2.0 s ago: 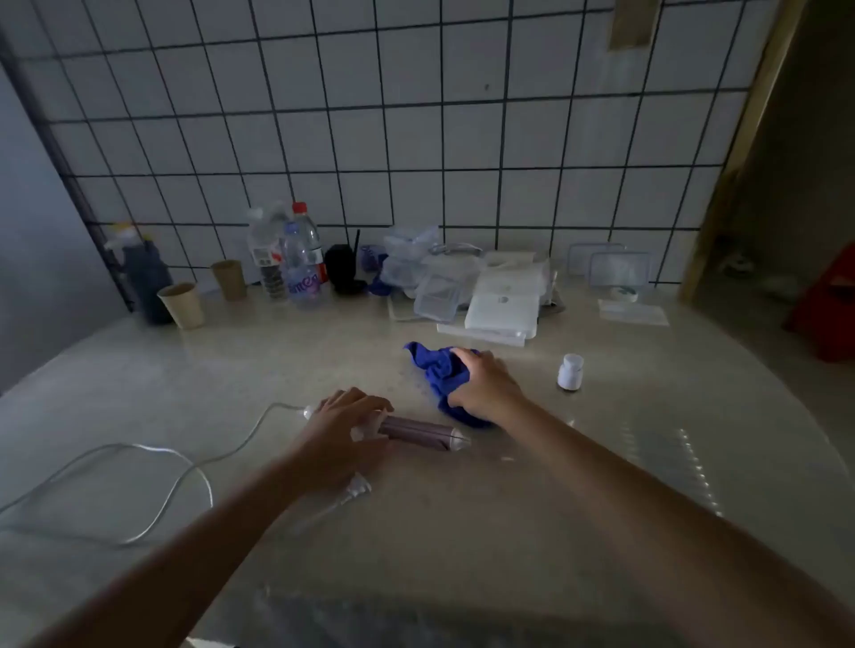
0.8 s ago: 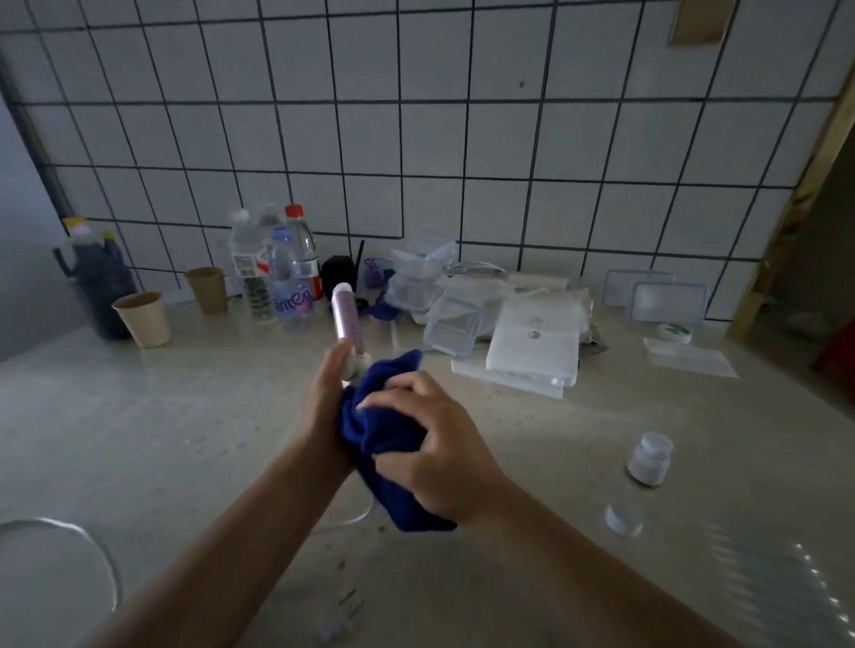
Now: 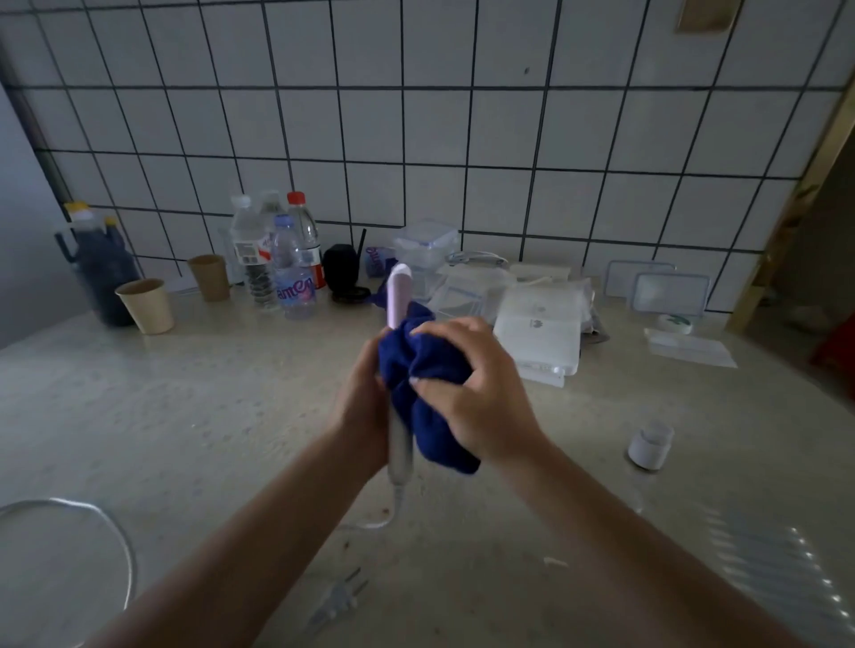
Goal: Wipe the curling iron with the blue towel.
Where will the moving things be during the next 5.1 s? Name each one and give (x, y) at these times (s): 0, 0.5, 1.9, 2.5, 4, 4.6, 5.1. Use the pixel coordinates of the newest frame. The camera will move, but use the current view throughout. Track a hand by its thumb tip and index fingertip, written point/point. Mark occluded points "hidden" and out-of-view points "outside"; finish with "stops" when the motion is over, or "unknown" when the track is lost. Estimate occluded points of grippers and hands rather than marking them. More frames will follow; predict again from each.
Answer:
white and pink curling iron: (399, 377) (386, 368) (397, 365) (405, 382) (375, 340) (362, 339) (363, 345)
blue towel: (427, 385) (417, 393) (430, 391) (437, 394) (407, 420) (401, 420) (408, 430)
left hand: (401, 333)/(430, 346) (384, 326)/(421, 342) (386, 335)/(419, 353) (392, 362)/(414, 379) (358, 326)/(407, 341) (350, 324)/(403, 340) (340, 322)/(388, 342)
right hand: (420, 381)/(416, 331) (407, 394)/(396, 346) (423, 377)/(414, 333) (431, 380)/(413, 341) (393, 432)/(363, 393) (393, 416)/(369, 373) (398, 431)/(368, 392)

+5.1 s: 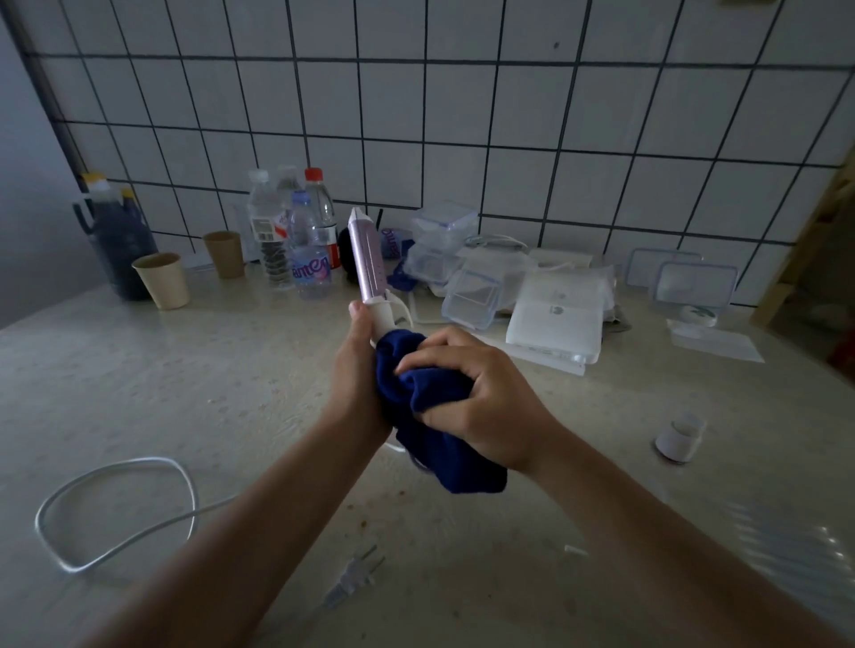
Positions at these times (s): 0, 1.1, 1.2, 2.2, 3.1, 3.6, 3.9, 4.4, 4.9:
white and pink curling iron: (383, 323) (448, 373) (463, 375) (454, 365) (430, 346) (426, 338) (461, 364) (449, 359) (453, 358)
blue towel: (430, 410) (510, 330) (556, 304) (543, 311) (481, 343) (480, 343) (516, 326) (526, 319) (529, 313)
left hand: (361, 298)/(409, 321) (450, 328)/(462, 385) (465, 336)/(477, 397) (496, 375)/(483, 360) (454, 358)/(441, 344) (443, 337)/(432, 330) (453, 347)/(471, 351) (476, 375)/(449, 338) (483, 372)/(463, 340)
right hand: (420, 411)/(391, 370) (510, 309)/(510, 271) (556, 285)/(560, 251) (539, 296)/(545, 264) (469, 341)/(465, 299) (468, 342)/(462, 299) (506, 319)/(509, 280) (514, 317)/(517, 275) (521, 305)/(524, 265)

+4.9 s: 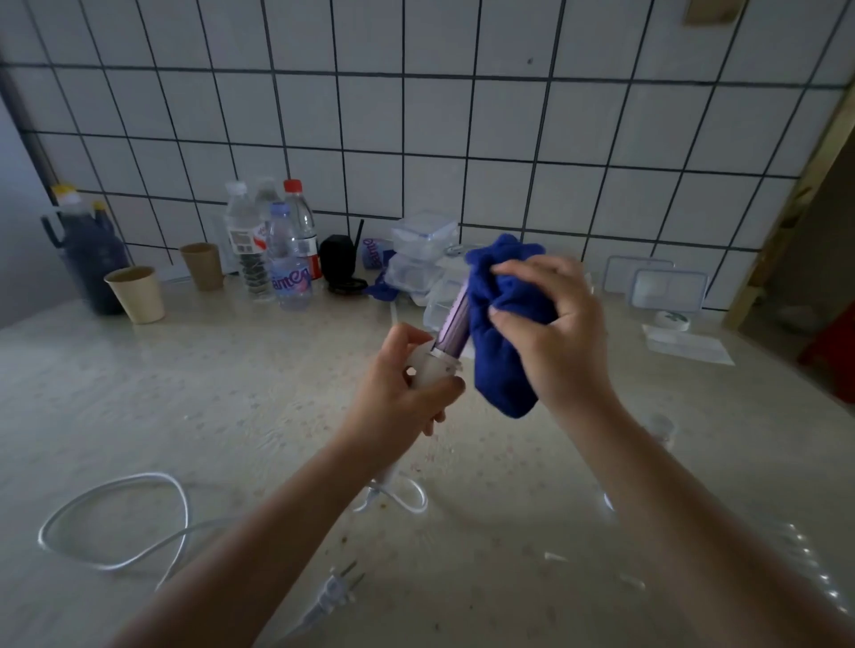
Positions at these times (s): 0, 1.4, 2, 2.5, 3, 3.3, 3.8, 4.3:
white and pink curling iron: (432, 369) (427, 366) (429, 368) (422, 358) (424, 361) (434, 368) (449, 367) (443, 361)
blue towel: (505, 323) (481, 339) (489, 334) (476, 336) (475, 339) (478, 339) (528, 310) (539, 309)
left hand: (461, 382)/(442, 351) (442, 366)/(447, 378) (435, 374)/(447, 376) (423, 350)/(441, 365) (429, 359)/(442, 371) (426, 350)/(449, 381) (451, 353)/(470, 382) (429, 353)/(456, 371)
right hand: (497, 315)/(499, 276) (477, 331)/(471, 289) (487, 322)/(483, 282) (473, 333)/(464, 290) (468, 338)/(457, 295) (474, 339)/(461, 295) (531, 286)/(541, 246) (538, 284)/(549, 243)

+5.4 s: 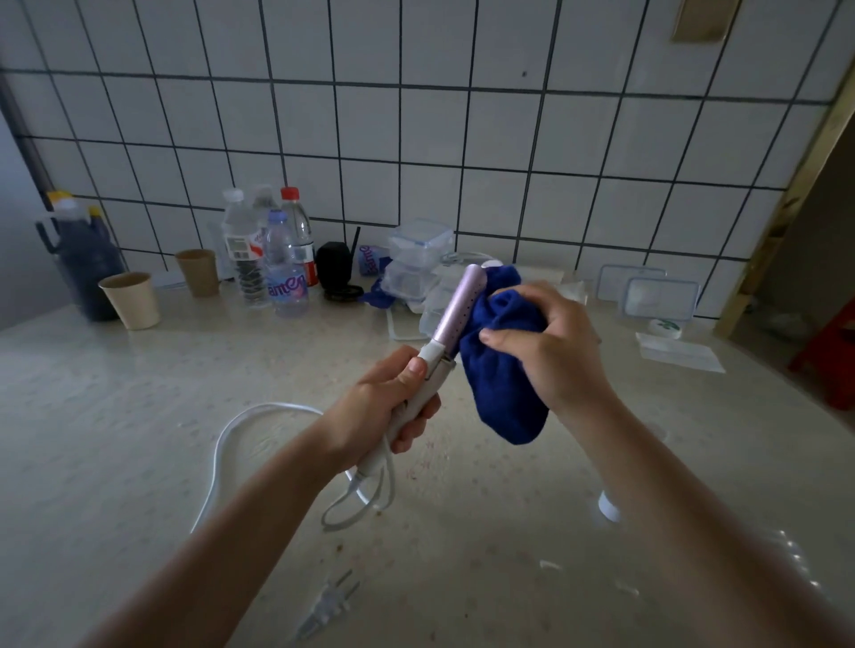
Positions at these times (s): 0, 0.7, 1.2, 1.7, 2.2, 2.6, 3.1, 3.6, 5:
white and pink curling iron: (427, 369) (425, 368) (418, 364) (420, 362) (416, 359) (419, 358) (429, 365) (415, 344) (365, 329)
blue towel: (504, 355) (509, 344) (488, 393) (518, 337) (483, 380) (487, 373) (524, 334) (476, 365) (507, 337)
left hand: (424, 357)/(436, 382) (422, 357)/(434, 375) (417, 359)/(425, 373) (417, 358)/(422, 371) (416, 357)/(424, 370) (419, 359)/(425, 370) (428, 361)/(431, 370) (412, 349)/(424, 360) (351, 320)/(406, 346)
right hand: (483, 332)/(493, 305) (491, 318)/(493, 273) (465, 362)/(448, 330) (510, 311)/(518, 284) (460, 355)/(460, 331) (466, 348)/(467, 326) (514, 312)/(515, 293) (465, 333)/(465, 311) (506, 310)/(514, 296)

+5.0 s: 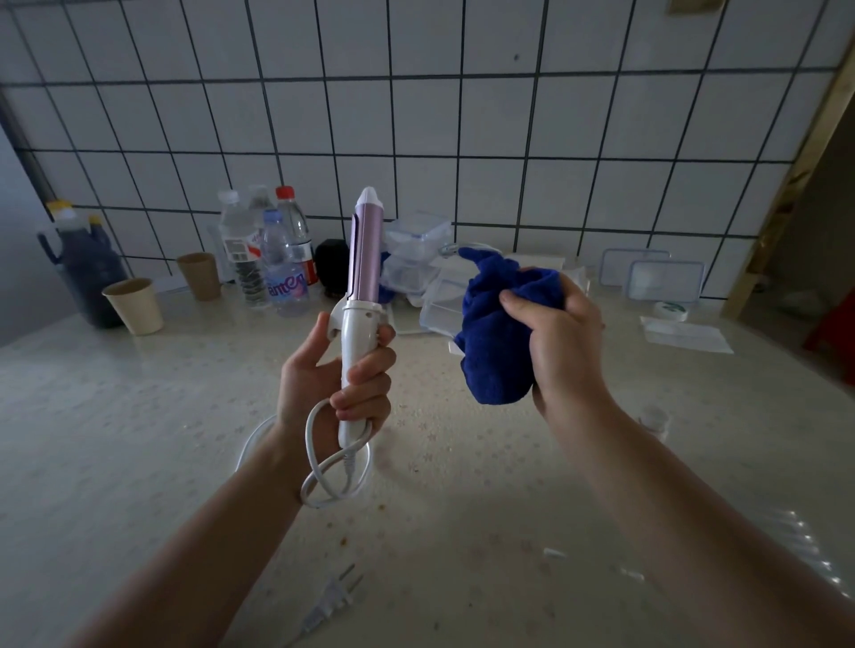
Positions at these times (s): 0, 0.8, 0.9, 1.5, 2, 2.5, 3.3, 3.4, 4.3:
white and pink curling iron: (359, 325) (423, 363) (424, 364) (417, 357) (419, 360) (416, 355) (416, 357) (420, 354) (430, 371)
blue towel: (502, 326) (528, 327) (516, 347) (490, 352) (487, 361) (483, 375) (473, 393) (479, 388) (504, 381)
left hand: (345, 316)/(400, 339) (409, 355)/(443, 378) (409, 354)/(440, 378) (404, 348)/(431, 378) (411, 351)/(431, 383) (410, 346)/(429, 377) (409, 352)/(423, 385) (410, 350)/(424, 384) (424, 358)/(436, 391)
right hand: (500, 299)/(507, 284) (513, 291)/(502, 278) (494, 313)/(485, 300) (477, 314)/(472, 286) (470, 316)/(470, 304) (456, 336)/(454, 314) (454, 351)/(453, 348) (461, 342)/(463, 343) (493, 334)/(492, 336)

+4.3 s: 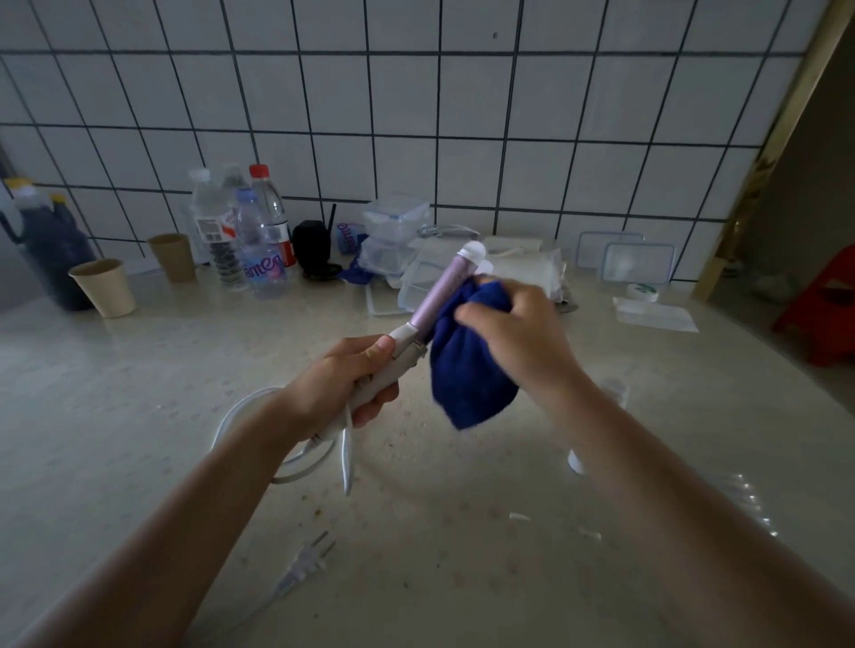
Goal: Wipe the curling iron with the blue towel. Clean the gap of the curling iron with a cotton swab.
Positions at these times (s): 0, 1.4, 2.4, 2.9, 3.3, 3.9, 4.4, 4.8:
white and pink curling iron: (402, 347) (306, 399) (302, 423) stops
blue towel: (470, 354) (466, 391) (470, 400) stops
cotton swab: (554, 525) (554, 525) (554, 525) (558, 527) (512, 469) (505, 469) (511, 460) (466, 474)
left hand: (396, 335)/(409, 367) (325, 422)/(306, 397) (553, 510)/(552, 475) (525, 504)/(515, 508) (493, 465)/(486, 485) (501, 443)/(460, 462) (513, 445)/(472, 469) (471, 469)/(448, 464)
right hand: (464, 311)/(463, 313) (446, 362)/(461, 344) (590, 526)/(587, 513) (582, 518)/(582, 531) (528, 472)/(539, 499) (507, 457)/(565, 490) (512, 456)/(568, 495) (461, 467)/(481, 497)

